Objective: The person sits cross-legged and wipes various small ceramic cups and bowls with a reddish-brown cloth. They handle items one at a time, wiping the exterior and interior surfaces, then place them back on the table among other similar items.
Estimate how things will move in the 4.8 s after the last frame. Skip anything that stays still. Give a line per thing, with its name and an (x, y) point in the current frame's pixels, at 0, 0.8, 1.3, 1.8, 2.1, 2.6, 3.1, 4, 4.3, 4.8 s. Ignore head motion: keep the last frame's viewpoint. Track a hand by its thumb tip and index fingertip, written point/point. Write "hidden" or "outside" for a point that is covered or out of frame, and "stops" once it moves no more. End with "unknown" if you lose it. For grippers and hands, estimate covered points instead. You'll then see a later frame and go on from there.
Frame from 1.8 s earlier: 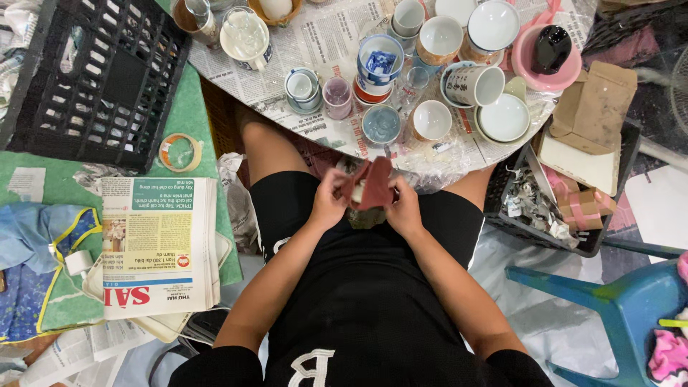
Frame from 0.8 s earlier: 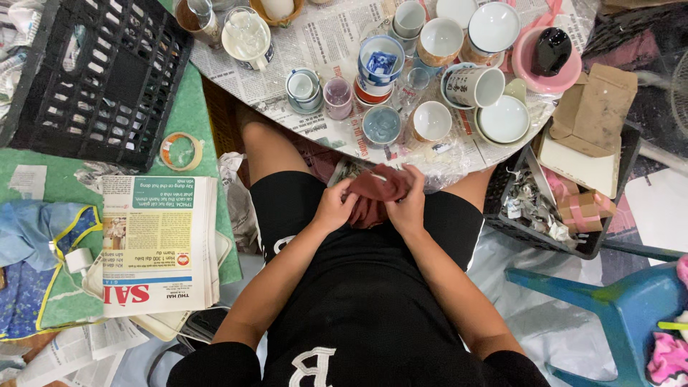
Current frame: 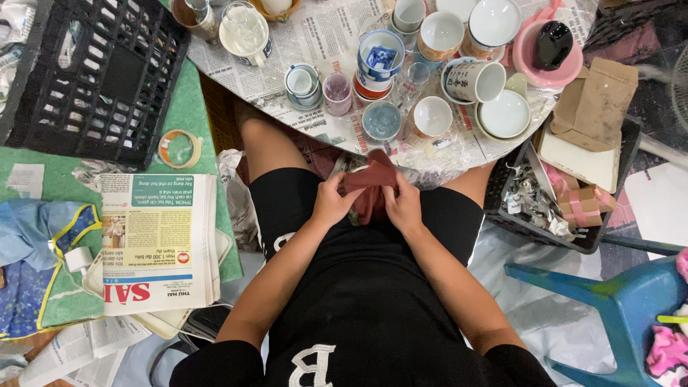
reddish-brown cloth: (372, 185) (373, 186) (367, 182) (371, 190) (397, 190) (428, 220) (416, 196) (405, 186) (396, 186) (386, 209)
shallow white bowl: hidden hidden hidden hidden (386, 190) (384, 155) outside outside outside outside
left hand: (363, 187)/(356, 176) (363, 185)/(350, 191) (358, 186)/(352, 182) (366, 196)/(343, 193) (392, 236)/(392, 232) (353, 161)/(354, 178) outside outside (324, 31)/(327, 19) (384, 77)/(367, 60)
right hand: (383, 182)/(386, 174) (389, 182)/(392, 176) (377, 186)/(377, 175) (391, 183)/(387, 178) (388, 196)/(400, 171) (400, 178)/(398, 155) (392, 138)/(390, 117) (375, 175)/(369, 158) (367, 193)/(358, 176) (364, 205)/(354, 192)

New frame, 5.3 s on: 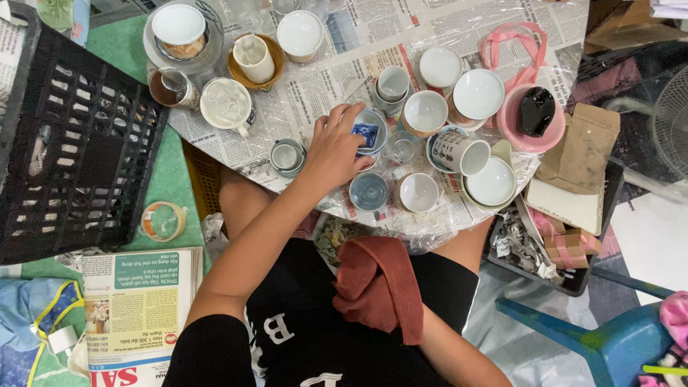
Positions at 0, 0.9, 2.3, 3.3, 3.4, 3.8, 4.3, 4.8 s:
reddish-brown cloth: (378, 285) (378, 288) (366, 283) (367, 288) (368, 287) (368, 282) (344, 254) (336, 256)
round blue-and-white cup: (365, 132) (364, 131) (325, 109) stops
small square blue-and-white cup: (365, 135) (366, 135) (328, 115) (324, 114) (324, 115) (329, 114) (331, 115) (335, 119)
left hand: (370, 166)/(361, 148) (371, 163)/(360, 145) (318, 120)/(313, 109) (307, 115)/(307, 104) (311, 120)/(306, 106) (321, 110)/(310, 105) (329, 128)/(322, 118) (325, 129)/(321, 109)
right hand: (363, 278)/(352, 261) (367, 275)/(354, 261) (348, 275)/(335, 268) (361, 269)/(344, 262) (366, 268)/(349, 262) (369, 261)/(350, 255) (357, 266)/(352, 255) (350, 268)/(345, 256)

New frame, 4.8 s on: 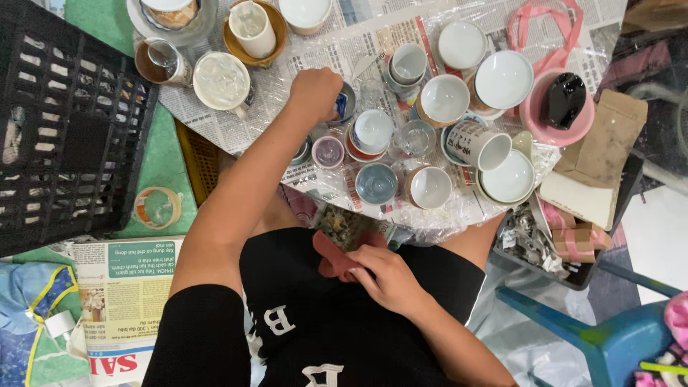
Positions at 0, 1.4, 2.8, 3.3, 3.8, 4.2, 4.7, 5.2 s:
reddish-brown cloth: (339, 256) (316, 226) (364, 254) (368, 265) (355, 248) (337, 293) (350, 286) (363, 277)
small square blue-and-white cup: (341, 104) hidden (342, 252) (365, 269) (350, 278) (340, 285) (345, 281) (350, 276)
left hand: (330, 115)/(327, 94) (302, 234)/(324, 221) (336, 239)/(358, 226) (349, 286)/(357, 260) unknown
right hand: (353, 270)/(348, 257) (324, 293)/(330, 255) (349, 298)/(354, 282) (371, 276)/(377, 262) (361, 288)/(365, 263) (336, 304)/(336, 278) (363, 291)/(371, 265) (358, 294)/(359, 288)

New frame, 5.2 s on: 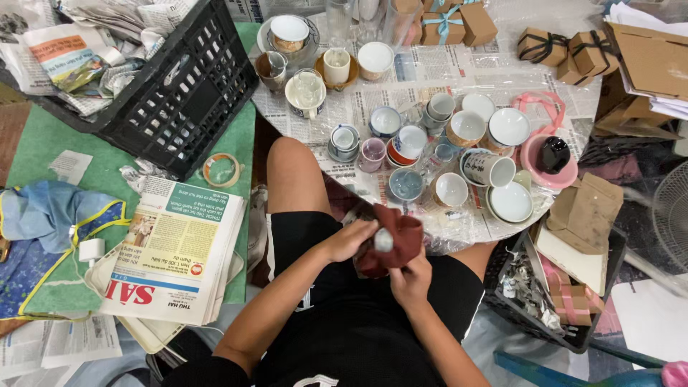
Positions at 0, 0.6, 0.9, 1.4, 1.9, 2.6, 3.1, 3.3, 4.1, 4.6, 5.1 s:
reddish-brown cloth: (393, 242) (382, 219) (375, 226) (395, 231) (399, 246) (394, 251) (397, 239) (392, 244) (392, 250) stops
small square blue-and-white cup: (383, 240) (377, 238) (378, 238) (380, 237) (388, 248) (413, 252) (397, 242) (388, 247) (394, 250) (388, 242) (388, 249)
left hand: (378, 227)/(390, 235) (383, 249)/(384, 223) (383, 248)/(379, 213) (375, 239)/(378, 226) (383, 255)/(389, 238) (368, 234)/(373, 234) (368, 236)/(384, 217) (372, 233)/(380, 227) (372, 242)/(382, 246) (368, 226)/(383, 236) (373, 236)/(386, 238)
right hand: (387, 257)/(390, 248) (393, 246)/(391, 233) (381, 251)/(389, 236) (391, 249)/(396, 232) (400, 249)/(397, 239) (434, 252)/(419, 236) (402, 250)/(404, 233) (389, 252)/(400, 228) (402, 248)/(400, 232) (394, 253)/(398, 234) (397, 255)/(398, 238)

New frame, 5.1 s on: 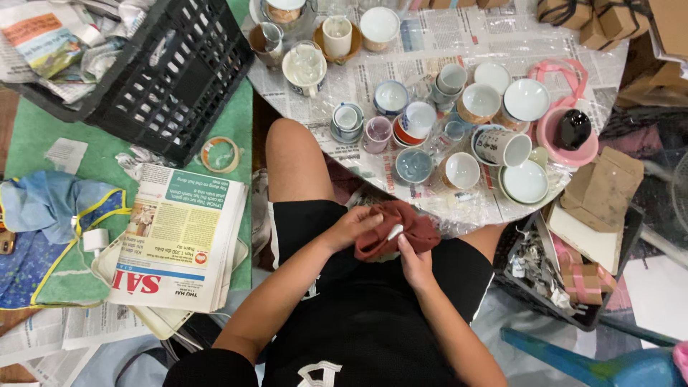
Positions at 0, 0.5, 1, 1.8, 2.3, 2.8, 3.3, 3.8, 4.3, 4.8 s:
reddish-brown cloth: (394, 230) (401, 231) (401, 236) (400, 224) (393, 216) (395, 226) stops
small square blue-and-white cup: (394, 231) (398, 229) (402, 234) (398, 226) (392, 213) (398, 224) (406, 219) (401, 228) (398, 223) (397, 221)
left hand: (379, 218)/(392, 220) (380, 224)/(390, 221) (387, 228)/(390, 235) (381, 217)/(383, 214) (374, 202)/(385, 210) (384, 217)/(393, 213) (379, 224)/(393, 217) (383, 225)/(392, 224) (378, 220)/(391, 213) (379, 218)/(391, 214)
right hand: (403, 237)/(405, 220) (416, 233)/(417, 218) (405, 235)/(406, 217) (408, 228)/(408, 213) (413, 228)/(406, 212) (403, 229)/(400, 215) (419, 224)/(410, 214) (403, 234)/(407, 213) (410, 228)/(408, 209) (415, 225)/(410, 213)

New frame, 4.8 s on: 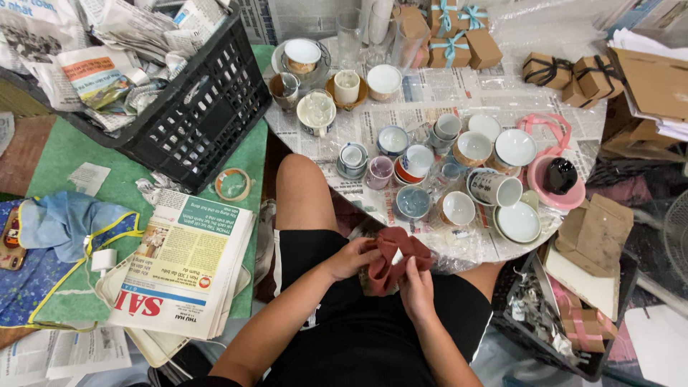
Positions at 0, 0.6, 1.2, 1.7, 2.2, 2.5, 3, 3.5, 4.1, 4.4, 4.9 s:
reddish-brown cloth: (396, 258) (390, 256) (393, 252) (392, 265) (394, 269) (397, 282) (390, 270) (393, 267) (398, 256) (395, 258) (400, 262)
small square blue-and-white cup: (397, 256) (391, 256) (394, 246) (397, 264) (397, 261) (398, 275) (393, 274) (396, 258) (399, 254) (396, 256) (390, 253)
left hand: (379, 252)/(390, 248) (373, 245)/(385, 241) (372, 244)/(382, 240) (381, 262)/(390, 255) (383, 275)/(394, 255) (385, 290)/(391, 280) (380, 262)/(387, 263) (383, 270)/(387, 266) (380, 249)/(387, 255) (376, 253)/(387, 250) (385, 275)/(396, 247)
right hand: (414, 260)/(409, 249) (406, 267)/(408, 248) (409, 266)/(410, 245) (406, 284)/(404, 256) (413, 271)/(405, 255) (413, 271)/(406, 251) (398, 272)/(392, 263) (402, 278)/(401, 258) (409, 266)/(409, 246) (404, 269)/(401, 254) (413, 262)/(403, 251)

